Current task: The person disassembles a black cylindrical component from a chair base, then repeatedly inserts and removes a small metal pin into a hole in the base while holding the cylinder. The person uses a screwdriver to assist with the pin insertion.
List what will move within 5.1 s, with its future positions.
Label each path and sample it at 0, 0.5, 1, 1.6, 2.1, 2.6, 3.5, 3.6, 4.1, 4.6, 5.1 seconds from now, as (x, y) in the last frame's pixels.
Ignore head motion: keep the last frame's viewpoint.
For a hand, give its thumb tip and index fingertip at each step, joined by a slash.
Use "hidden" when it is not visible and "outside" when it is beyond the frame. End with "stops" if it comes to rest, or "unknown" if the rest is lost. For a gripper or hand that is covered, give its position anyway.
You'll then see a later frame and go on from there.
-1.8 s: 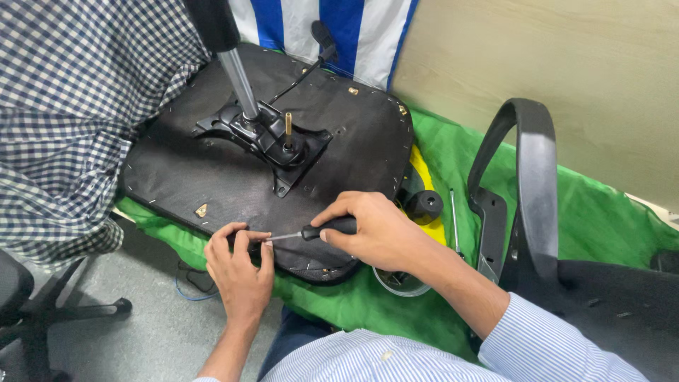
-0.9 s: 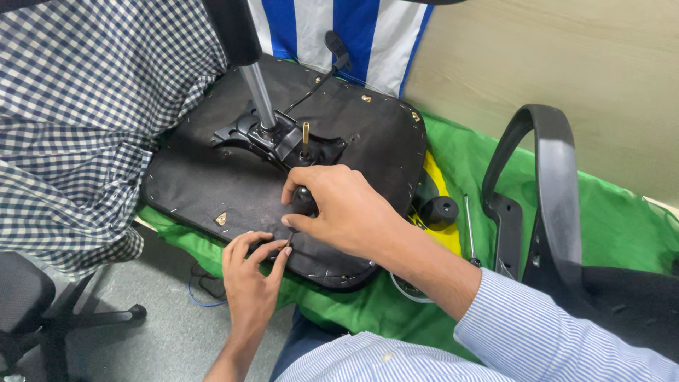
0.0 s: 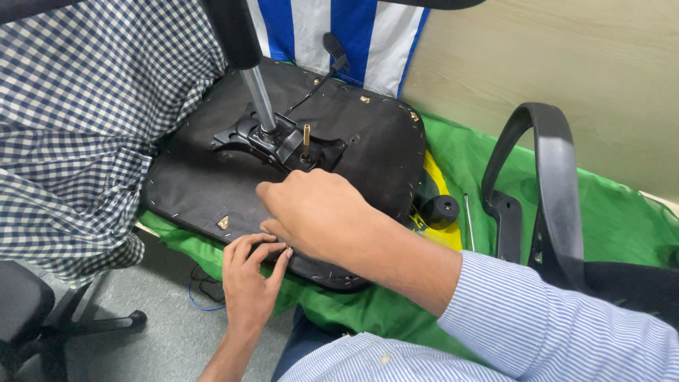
black-handled screwdriver: (286, 224) (280, 234) (274, 242) (299, 223) (282, 208) (284, 204) (278, 203) (276, 205) (270, 209) (282, 222) (284, 207)
left hand: (286, 255)/(279, 248) (290, 254)/(278, 251) (273, 248)/(277, 221) (290, 189)/(303, 187) (289, 203)/(300, 200) (295, 198)/(300, 185) (276, 195)/(294, 195) (289, 197)/(296, 196) (287, 194)/(287, 185) (279, 191)/(297, 192) (303, 201)/(299, 187)
right hand: (274, 229)/(284, 208) (287, 237)/(280, 234) (274, 218)/(277, 179) (287, 242)/(284, 219) (288, 258)/(293, 249) (287, 255)/(288, 241) (284, 257)/(288, 242) (286, 258)/(284, 237) (283, 258)/(289, 243) (282, 259)/(292, 245) (285, 263)/(284, 239)

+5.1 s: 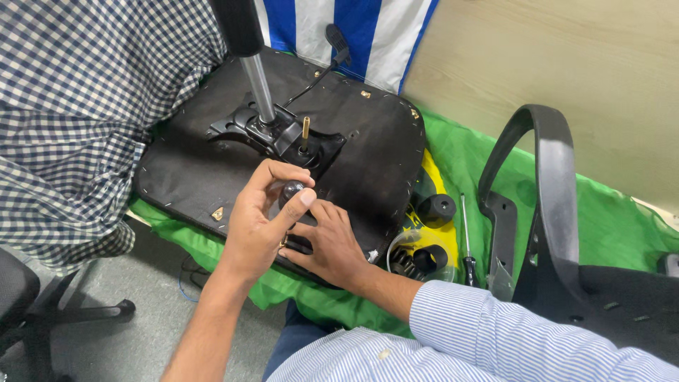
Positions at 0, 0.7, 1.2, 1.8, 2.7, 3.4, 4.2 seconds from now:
black-handled screwdriver: (290, 199) (285, 206) (283, 195) (284, 207) (284, 185) hidden hidden
left hand: (309, 194)/(306, 179) (278, 178)/(302, 182) (302, 185)/(297, 180) (278, 180)/(304, 182) (286, 189)/(297, 165) (277, 259)/(273, 241) (280, 255)/(274, 235)
right hand: (285, 256)/(285, 231) (284, 251)/(287, 238) (285, 252)/(287, 237) (285, 248)/(285, 232) (285, 153)/(281, 180) (267, 246)/(261, 235) (259, 238)/(244, 217)

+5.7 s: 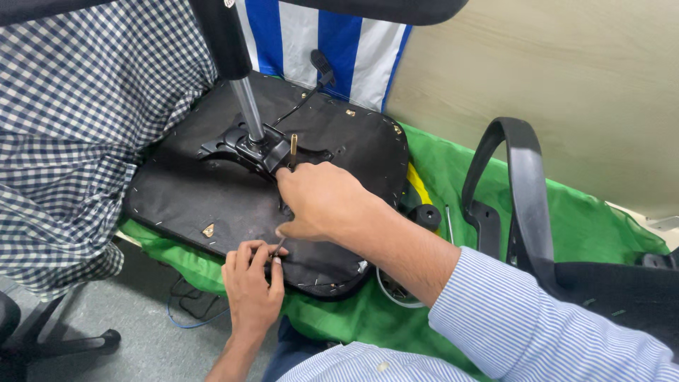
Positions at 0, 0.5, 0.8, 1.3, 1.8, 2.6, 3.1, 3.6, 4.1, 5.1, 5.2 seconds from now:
black-handled screwdriver: (282, 238) (272, 233) (265, 230) (252, 224) (235, 212) (249, 211) (232, 223) (228, 244) (244, 221) hidden hidden
left hand: (277, 260)/(280, 250) (285, 260)/(278, 249) (293, 261)/(285, 248) (290, 256)/(282, 246) (284, 261)/(273, 240) (280, 254)/(272, 246) (275, 265)/(268, 259) (267, 262)/(258, 250) (269, 259)/(264, 249) (278, 259)/(255, 258) (281, 259)/(256, 258)
right hand: (288, 229)/(295, 188) (266, 248)/(262, 222) (273, 248)/(259, 239) (262, 235)/(245, 222) (226, 229)/(214, 217) (210, 198)/(229, 190) (203, 200)/(198, 210) (187, 212)/(215, 251) (217, 185)/(237, 212) (206, 239)/(232, 212) (224, 227)/(236, 216)

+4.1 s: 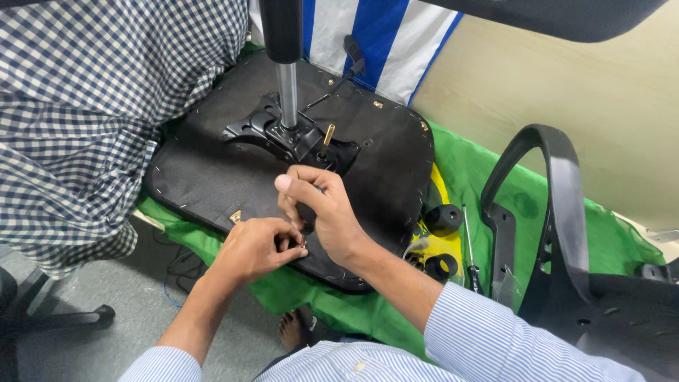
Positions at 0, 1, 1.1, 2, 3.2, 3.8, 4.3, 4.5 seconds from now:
left hand: (302, 253)/(295, 242) (309, 253)/(283, 250) (312, 253)/(285, 251) (298, 257)/(289, 246) (311, 251)/(294, 239) (304, 255)/(298, 246) (307, 254)/(293, 239) (309, 251)/(294, 242)
right hand: (283, 178)/(297, 207) (262, 233)/(285, 206) (280, 221)/(288, 210) (300, 239)/(300, 225) (305, 234)/(291, 227) (306, 222)/(294, 199) (309, 234)/(284, 222) (292, 226)/(308, 195)

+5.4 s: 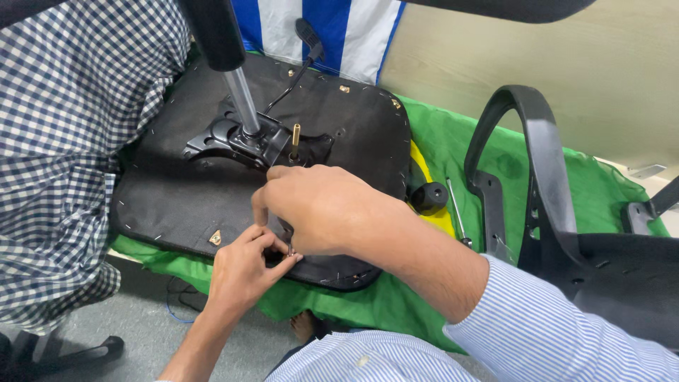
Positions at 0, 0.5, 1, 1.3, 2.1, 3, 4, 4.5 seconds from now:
black-handled screwdriver: (286, 230) (288, 229) (282, 234) (279, 229) (273, 212) hidden hidden hidden
left hand: (296, 258)/(281, 252) (300, 263)/(283, 258) (290, 263)/(282, 254) (289, 259)/(274, 255) (295, 261)/(294, 255) (299, 258)/(286, 251) (287, 265)/(271, 262) (295, 261)/(279, 257)
right hand: (290, 252)/(270, 228) (294, 247)/(275, 224) (288, 252)/(253, 231) (272, 249)/(231, 233) (253, 210)/(254, 186) (282, 219)/(312, 212) (292, 250)/(292, 238) (288, 228)/(290, 201)

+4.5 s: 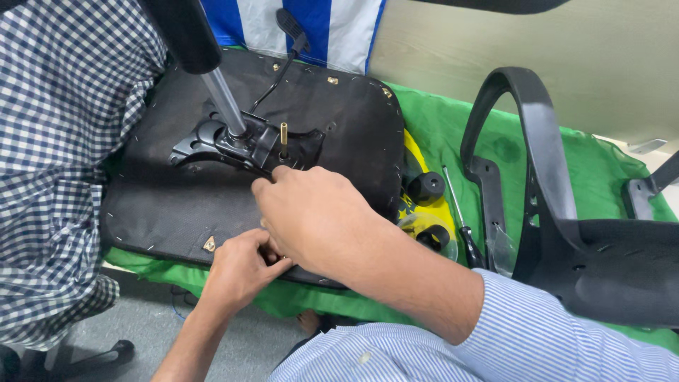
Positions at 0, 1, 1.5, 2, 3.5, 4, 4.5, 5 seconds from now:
black-handled screwdriver: hidden (246, 216) (267, 224) (271, 232) (287, 230) (285, 224) (271, 234) (270, 225)
left hand: (288, 261)/(272, 258) (211, 174)/(261, 191) (250, 192)/(286, 207) (277, 232)/(274, 216) (293, 213)/(308, 204) (307, 198)/(325, 207) (280, 206)/(281, 195) (258, 191)/(300, 192)
right hand: (275, 231)/(276, 202) (256, 252)/(255, 242) (274, 271)/(275, 256) (277, 268)/(291, 255) (278, 272)/(282, 255) (282, 269)/(297, 257) (275, 277)/(291, 257) (279, 269)/(282, 260)

